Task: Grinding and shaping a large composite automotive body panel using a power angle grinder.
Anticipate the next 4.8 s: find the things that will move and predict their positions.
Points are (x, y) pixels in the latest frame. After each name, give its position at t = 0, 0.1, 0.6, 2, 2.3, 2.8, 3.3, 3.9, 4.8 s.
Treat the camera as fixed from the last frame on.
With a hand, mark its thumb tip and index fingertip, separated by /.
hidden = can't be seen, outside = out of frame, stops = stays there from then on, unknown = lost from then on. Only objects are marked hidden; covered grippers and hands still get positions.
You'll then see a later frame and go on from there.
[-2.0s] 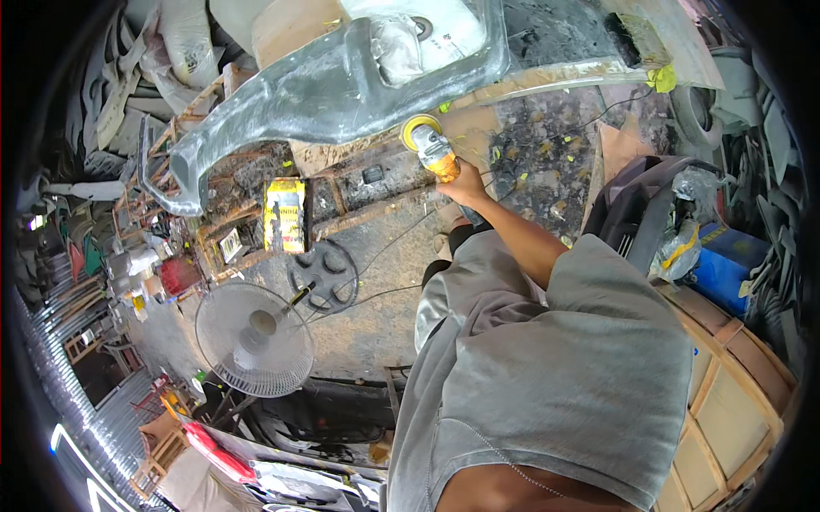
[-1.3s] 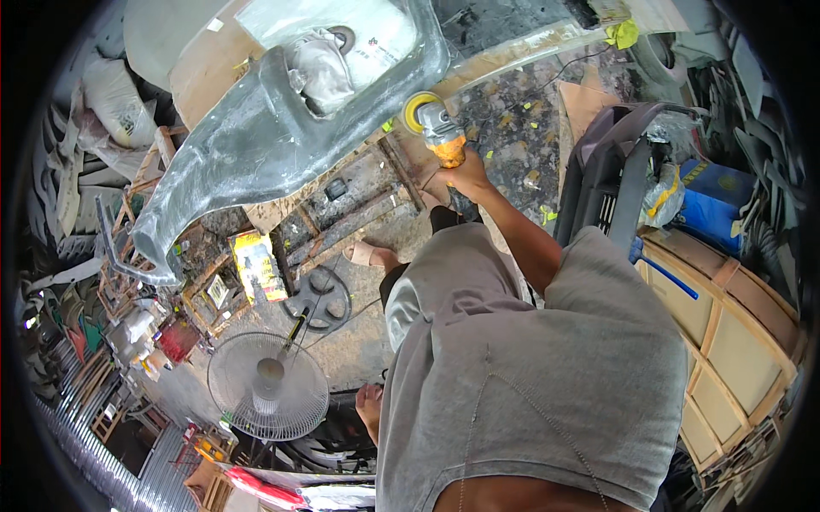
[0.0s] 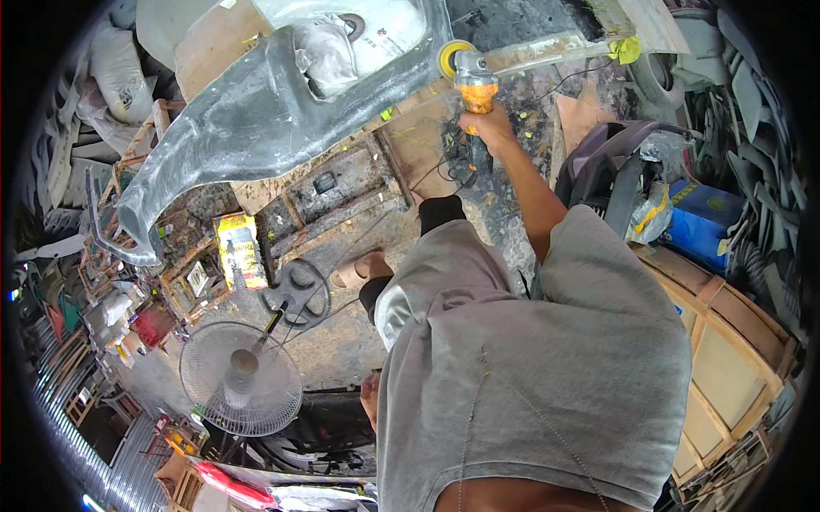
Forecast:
orange angle grinder with yellow disc: (477, 93) (472, 107) (429, 153) (455, 168) (347, 196) (256, 212) (313, 212) (341, 205) (326, 200)
left hand: (377, 380)/(380, 380) (375, 378)/(378, 379) (362, 375)/(359, 371) (358, 288)/(356, 281) (351, 215)/(368, 215) (252, 222)/(270, 207) (310, 221)/(321, 206) (337, 215)/(343, 205) (325, 209)/(336, 200)
right hand: (460, 123)/(463, 115) (460, 131)/(464, 124) (418, 178)/(425, 156) (436, 190)/(443, 171) (344, 219)/(349, 194) (259, 232)/(275, 214) (300, 232)/(316, 216) (332, 222)/(346, 209) (329, 214)/(344, 203)

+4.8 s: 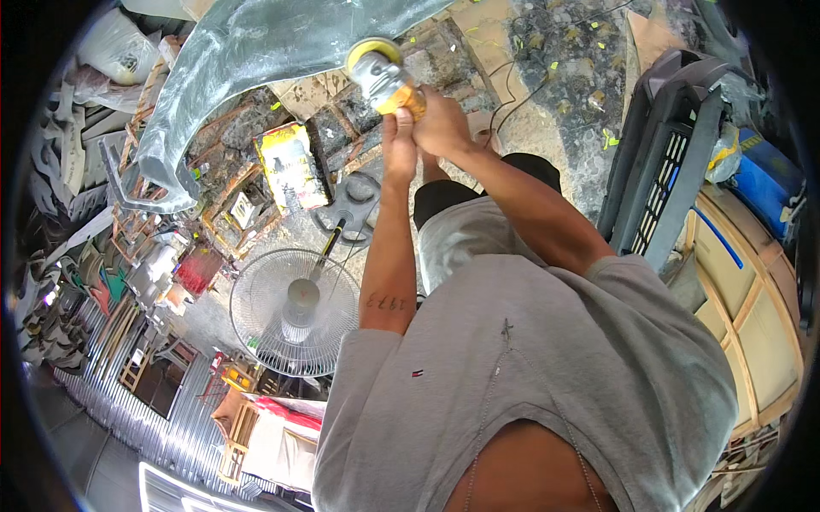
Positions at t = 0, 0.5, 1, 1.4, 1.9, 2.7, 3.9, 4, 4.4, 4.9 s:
orange angle grinder with yellow disc: (398, 97) (474, 71) (340, 96) (296, 111) (249, 131) (218, 167) (259, 122) (262, 118) (317, 97) (379, 88)
left hand: (399, 107)/(409, 97) (476, 81)/(468, 75) (346, 105)/(354, 92) (294, 122)/(312, 107) (243, 143)/(259, 125) (216, 178)/(227, 159) (255, 135)/(268, 116) (259, 131)/(272, 113) (316, 110)/(326, 96) (385, 97)/(386, 83)
right hand: (405, 112)/(421, 100) (459, 89)/(469, 77) (346, 114)/(361, 97) (294, 128)/(310, 110) (256, 145)/(267, 127) (225, 181)/(236, 161) (265, 138)/(282, 120) (268, 135)/(285, 117) (322, 116)/(337, 101) (382, 106)/(395, 89)

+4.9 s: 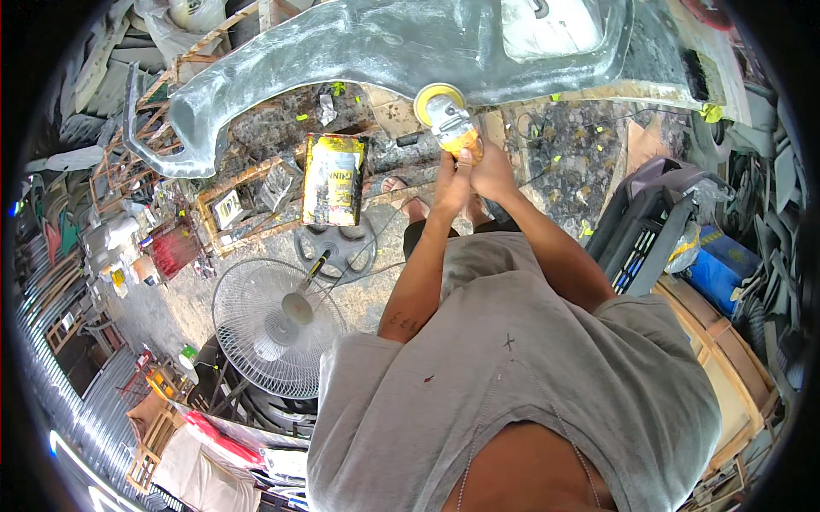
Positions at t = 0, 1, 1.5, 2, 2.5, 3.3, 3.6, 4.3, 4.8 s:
orange angle grinder with yellow disc: (459, 138) (290, 116) (338, 124) (576, 113) (551, 82) (532, 56) stops
left hand: (466, 148)/(461, 136) (289, 125)/(305, 117) (321, 144)/(340, 135) (360, 279)/(364, 279) (410, 327)/(414, 322) outside outside outside outside
right hand: (459, 154)/(468, 144) (291, 136)/(307, 131) (342, 158)/(352, 141) (566, 141)/(562, 129) (551, 111)/(548, 106) (520, 67)/(517, 66) stops

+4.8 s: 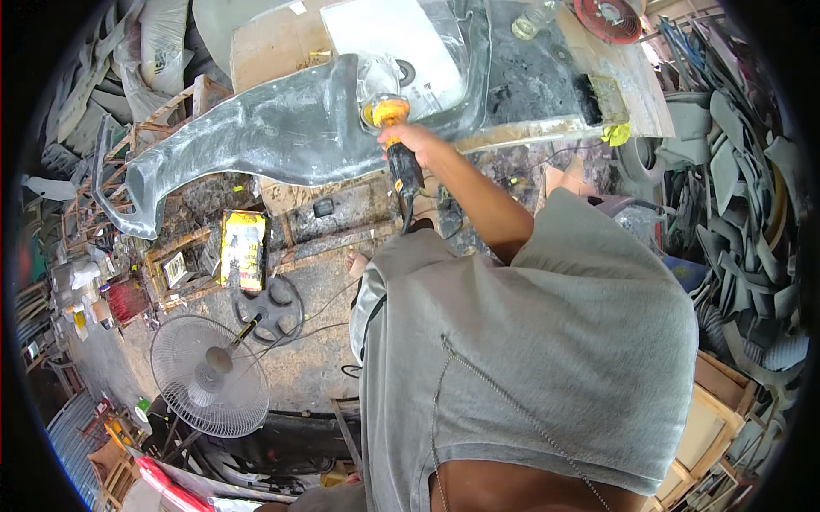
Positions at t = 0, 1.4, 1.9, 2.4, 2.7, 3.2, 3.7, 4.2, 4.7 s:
orange angle grinder with yellow disc: (392, 123) (390, 132) (445, 165) (499, 192) (553, 150) (524, 75) (514, 140) (512, 141) (513, 153)
right hand: (378, 138)/(381, 138) (387, 151)/(392, 150) (438, 195)/(440, 186) (484, 229)/(491, 202) (532, 179)/(539, 165) (526, 103)/(526, 94) (525, 160)/(522, 138) (523, 158)/(522, 135) (524, 168)/(522, 143)

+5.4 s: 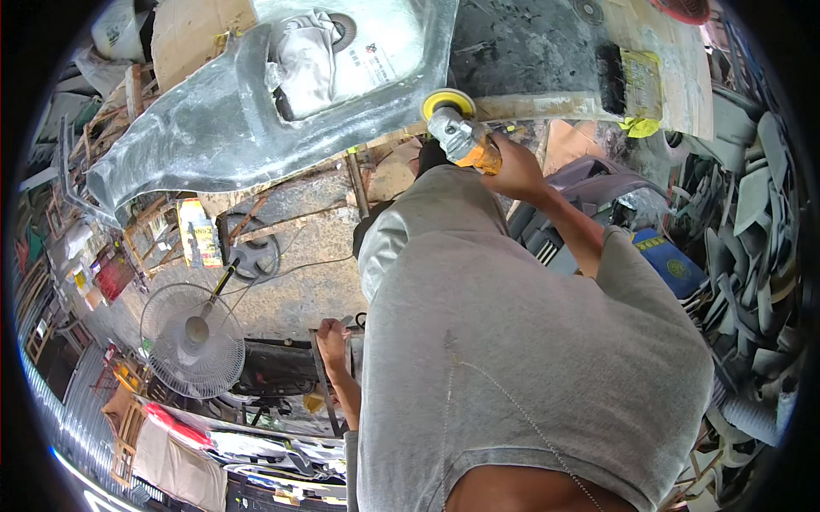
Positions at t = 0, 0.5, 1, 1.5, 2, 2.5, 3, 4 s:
orange angle grinder with yellow disc: (475, 151) (475, 148) (466, 148) (499, 108) (534, 17) outside outside outside
left hand: (340, 324)/(341, 325) (342, 322)/(342, 326) (341, 324)/(342, 326) (345, 317)/(347, 319) (363, 313)/(364, 314) (380, 314)/(382, 315) stops
right hand: (488, 173)/(493, 141) (484, 173)/(490, 140) (480, 170)/(484, 135) (505, 146)/(507, 114) (544, 58)/(538, 47) outside outside outside

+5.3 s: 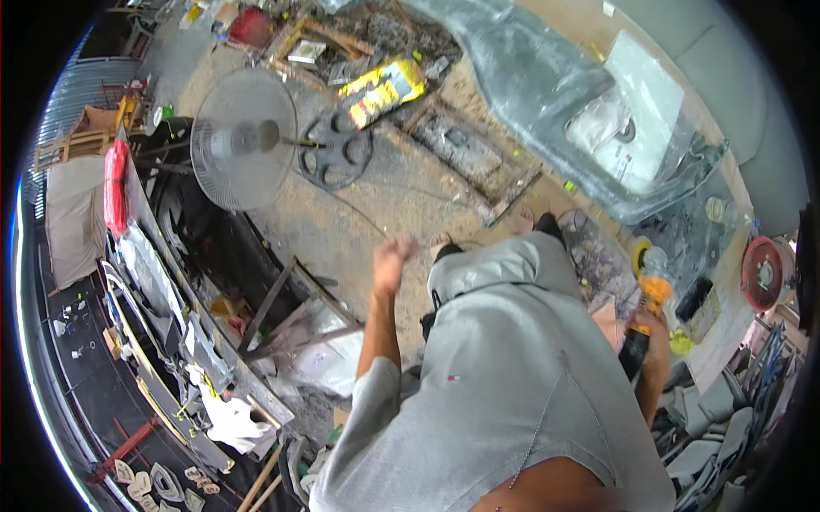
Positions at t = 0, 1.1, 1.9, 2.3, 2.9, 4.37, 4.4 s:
orange angle grinder with yellow disc: (653, 293) (495, 202) (390, 55) (329, 42) (332, 42) (358, 31) (355, 32)
left hand: (404, 251)/(407, 248) (312, 296)/(310, 296) (355, 129)/(360, 119) (360, 72)/(357, 67) (352, 68)/(354, 71) (364, 71)/(365, 70) (363, 69)/(364, 67)
right hand: (641, 314)/(640, 305) (476, 240)/(490, 212) (377, 73)/(399, 56) (323, 55)/(342, 43) (321, 55)/(343, 43) (340, 46)/(365, 35) (340, 48)/(363, 36)

